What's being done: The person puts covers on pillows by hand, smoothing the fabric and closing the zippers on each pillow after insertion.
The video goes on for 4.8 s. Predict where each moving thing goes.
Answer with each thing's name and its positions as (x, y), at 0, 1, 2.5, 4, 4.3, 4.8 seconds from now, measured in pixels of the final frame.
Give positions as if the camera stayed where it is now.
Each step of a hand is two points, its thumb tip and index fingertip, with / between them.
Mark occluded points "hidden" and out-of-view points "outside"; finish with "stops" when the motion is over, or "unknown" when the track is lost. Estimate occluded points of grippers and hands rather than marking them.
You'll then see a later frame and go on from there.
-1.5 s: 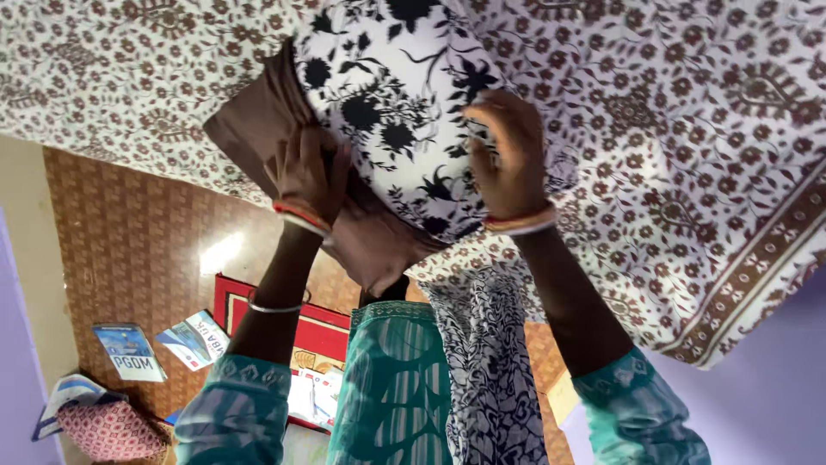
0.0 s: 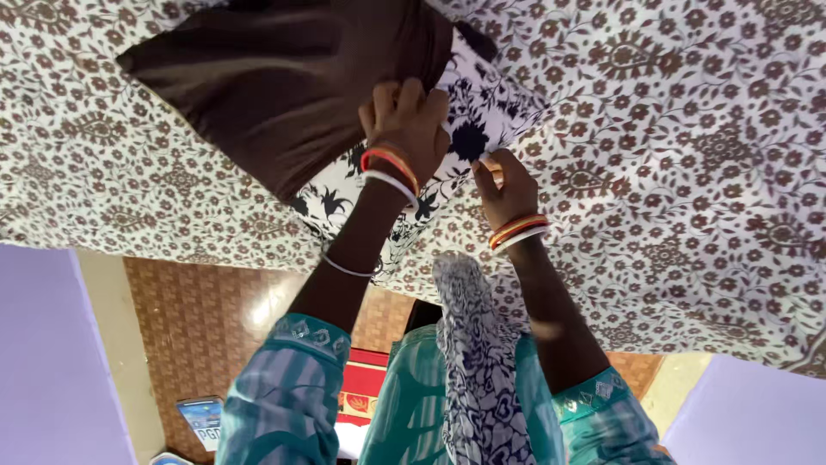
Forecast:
black and white floral pillow: (452, 136) (412, 155) (427, 135) (285, 224) (384, 190) (397, 185)
brown cushion cover with leaf design: (297, 84) (352, 99) (311, 95) (271, 127) (323, 128) (335, 137)
left hand: (439, 132)/(437, 114) (307, 210)/(287, 193) (407, 120)/(374, 83) (353, 151)/(387, 125) (410, 215)/(365, 161) (296, 206)/(275, 198)
right hand: (477, 157)/(488, 161) (375, 245)/(364, 235) (443, 94)/(457, 41) (438, 201)/(435, 192) (486, 185)/(492, 161) (359, 242)/(325, 218)

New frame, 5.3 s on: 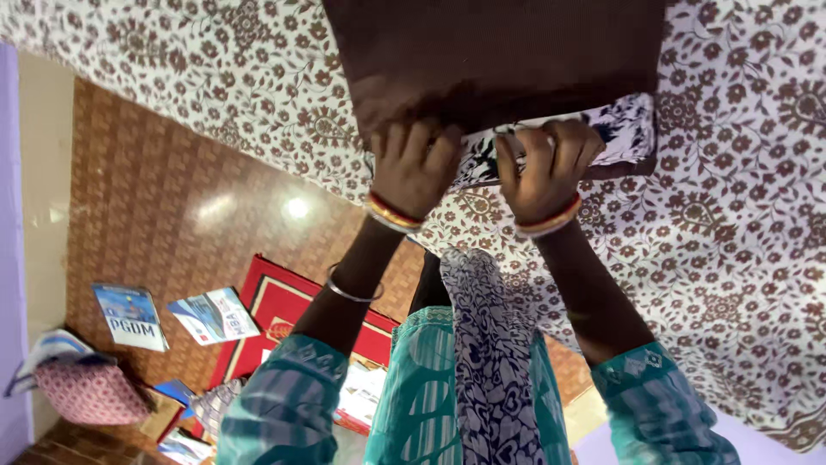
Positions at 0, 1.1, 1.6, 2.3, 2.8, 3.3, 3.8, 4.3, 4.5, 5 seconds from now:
black and white floral pillow: (497, 149) (539, 120) (560, 79) (551, 85) (553, 115) (531, 142) (532, 136) (487, 137) (507, 143) (545, 124)
brown cushion cover with leaf design: (497, 58) (474, 179) (617, 144) (606, 147) (512, 48) (499, 74) (486, 64) (455, 48) (493, 48) (516, 62)
left hand: (458, 143)/(451, 127) (369, 200)/(359, 190) (439, 147)/(434, 137) (410, 152)/(407, 139) (366, 166)/(357, 164) (406, 174)/(393, 162) (422, 172)/(418, 156) (616, 152)/(632, 138) (597, 159)/(605, 149) (534, 168)/(537, 143)
right hand: (495, 137)/(520, 132) (456, 149)/(432, 140) (460, 110)/(422, 95) (471, 118)/(442, 109) (473, 136)/(452, 134) (457, 179)/(426, 163) (583, 207)/(580, 178) (566, 204)/(565, 191) (635, 176)/(620, 152) (630, 138)/(663, 126)

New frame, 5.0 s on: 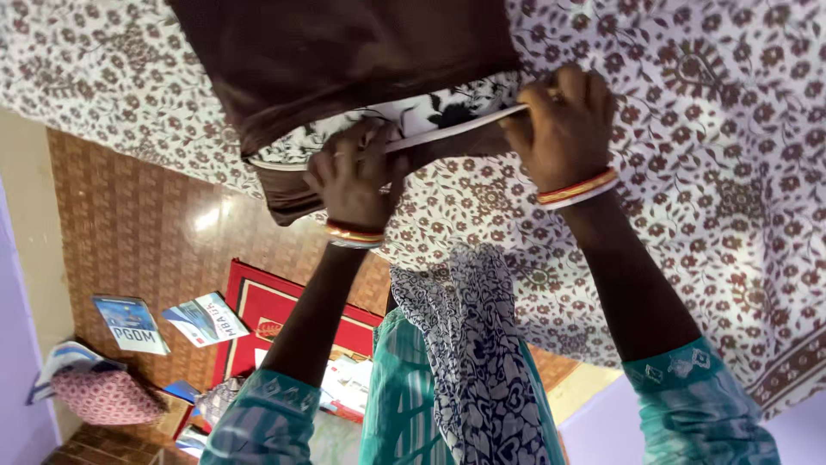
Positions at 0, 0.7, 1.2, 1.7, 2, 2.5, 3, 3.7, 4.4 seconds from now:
black and white floral pillow: (407, 116) (366, 109) (476, 110) (521, 165) (795, 394) hidden hidden hidden hidden
brown cushion cover with leaf design: (361, 58) (340, 55) (329, 37) (360, 113) (616, 331) outside outside outside outside
left hand: (406, 161)/(402, 136) (300, 133)/(264, 109) (308, 144)/(301, 131) (377, 217)/(360, 223) (538, 290)/(506, 295) (451, 198)/(460, 177) outside unknown
right hand: (496, 121)/(523, 106) (419, 108)/(428, 104) (379, 141)/(379, 124) (415, 204)/(432, 194) (602, 368)/(634, 353) outside unknown

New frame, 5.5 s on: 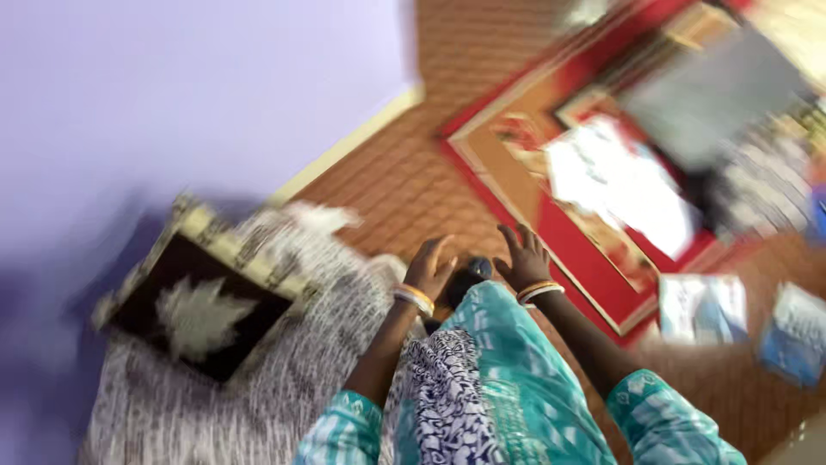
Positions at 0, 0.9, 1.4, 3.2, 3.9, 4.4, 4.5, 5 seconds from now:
navy and white diamond-patterned pillow: (761, 187) (761, 187) (761, 187) (733, 174) outside outside outside outside
left hand: (454, 261)/(446, 237) (757, 258)/(765, 257) outside (742, 167)/(717, 156) outside outside outside outside
right hand: (497, 264)/(504, 226) (807, 313)/outside outside (742, 163)/(742, 162) outside outside outside outside

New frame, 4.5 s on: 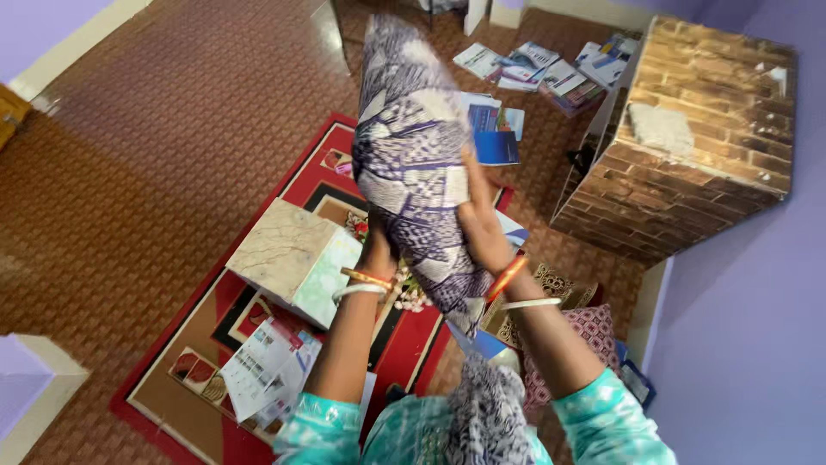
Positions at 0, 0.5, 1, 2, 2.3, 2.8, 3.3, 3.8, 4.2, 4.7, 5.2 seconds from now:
navy and white diamond-patterned pillow: (416, 174) (408, 180) (386, 190) (350, 209) (309, 203) (175, 382) outside outside outside outside outside
left hand: (374, 204)/(389, 185) (322, 217)/(323, 180) (295, 217)/(288, 178) (224, 260)/(229, 231) (262, 298)/(250, 264) outside outside outside outside outside outside
right hand: (461, 210)/(466, 161) (463, 188)/(453, 152) (473, 175)/(440, 171) (451, 141)/(425, 136) (380, 172)/(351, 175) (219, 283)/(169, 284) outside outside outside outside outside

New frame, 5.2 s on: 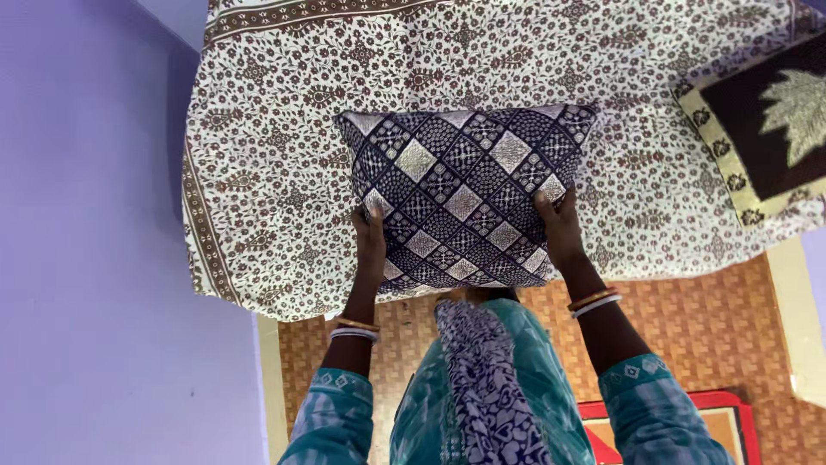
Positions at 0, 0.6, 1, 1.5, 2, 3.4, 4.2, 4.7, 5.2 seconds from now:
navy and white diamond-patterned pillow: (465, 194) (462, 66) (456, 61) (457, 35) (458, 47) hidden hidden hidden hidden
left hand: (367, 208)/(366, 206) (425, 104)/(386, 98) (438, 86)/(389, 80) (449, 77)/(405, 61) (455, 92)/(431, 55) outside outside outside outside
right hand: (541, 195)/(560, 180) (505, 75)/(533, 44) (485, 86)/(530, 61) (471, 82)/(494, 42) (463, 97)/(472, 54) outside outside outside outside

